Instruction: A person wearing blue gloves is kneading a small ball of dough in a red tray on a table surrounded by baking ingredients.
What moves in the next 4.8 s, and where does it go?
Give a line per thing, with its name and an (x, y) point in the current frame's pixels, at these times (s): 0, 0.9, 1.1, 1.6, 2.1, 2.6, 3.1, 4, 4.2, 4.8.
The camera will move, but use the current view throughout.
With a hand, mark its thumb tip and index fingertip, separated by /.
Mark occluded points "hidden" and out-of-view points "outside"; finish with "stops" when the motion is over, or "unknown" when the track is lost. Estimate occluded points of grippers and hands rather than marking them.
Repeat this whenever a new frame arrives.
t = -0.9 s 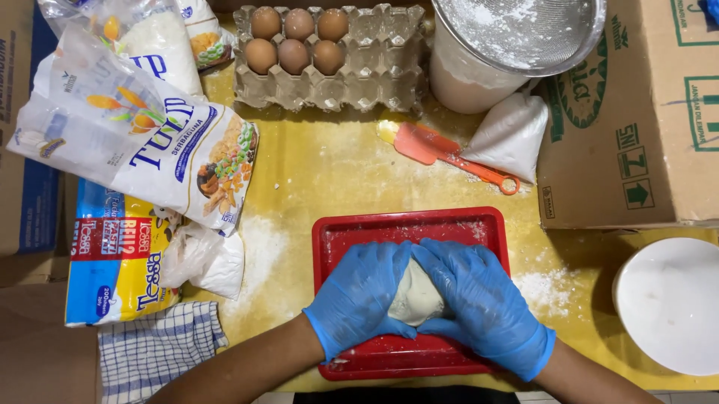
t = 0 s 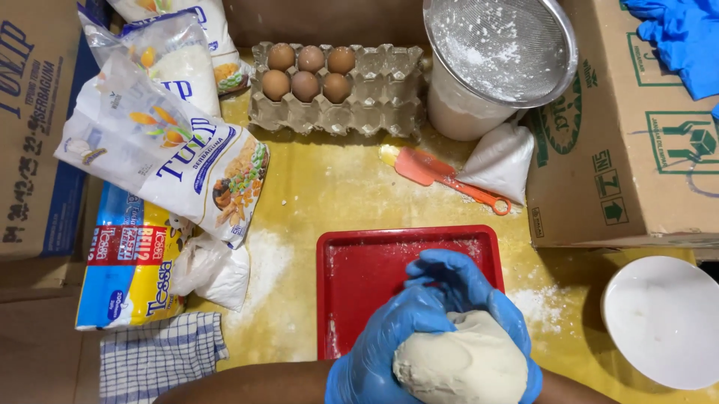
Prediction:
ball of white dough: (461, 359) (432, 322) (406, 309) (418, 304) (418, 315) (416, 309) (415, 311) (417, 308) (416, 305) (424, 301)
left hand: (431, 306)/(420, 270) (352, 310)/(362, 257) (415, 378)/(394, 269) (425, 317)/(403, 297) (386, 305)/(382, 313) (410, 365)/(385, 304) (416, 364)/(403, 278) (419, 305)/(397, 292) (441, 361)/(411, 280) (428, 329)/(412, 290)
right hand: (466, 302)/(425, 268) (427, 362)/(444, 281) (402, 362)/(410, 274) (407, 308)/(400, 291) (434, 312)/(430, 316) (419, 357)/(428, 295) (414, 343)/(422, 305) (423, 308)/(420, 280) (417, 351)/(420, 290) (414, 313)/(415, 290)

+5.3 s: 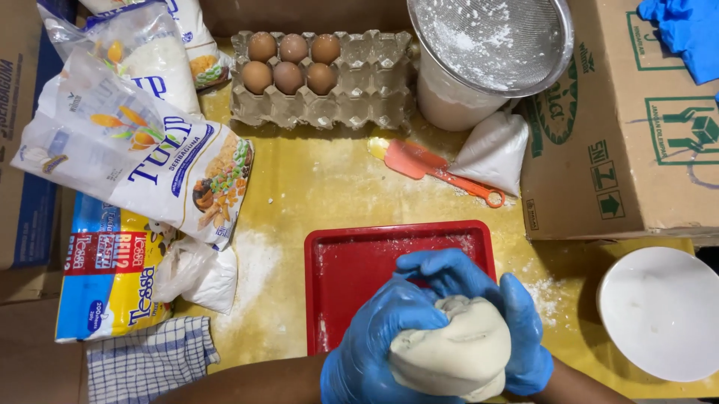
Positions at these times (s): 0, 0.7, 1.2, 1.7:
ball of white dough: (452, 348) (472, 332) (401, 316) (409, 312)
left hand: (417, 294)/(419, 264) (369, 322)/(377, 255) (406, 376)/(399, 273) (409, 318)/(398, 296)
right hand: (508, 283)/(427, 284) (482, 376)/(465, 260) (392, 349)/(401, 273) (412, 316)/(409, 295)

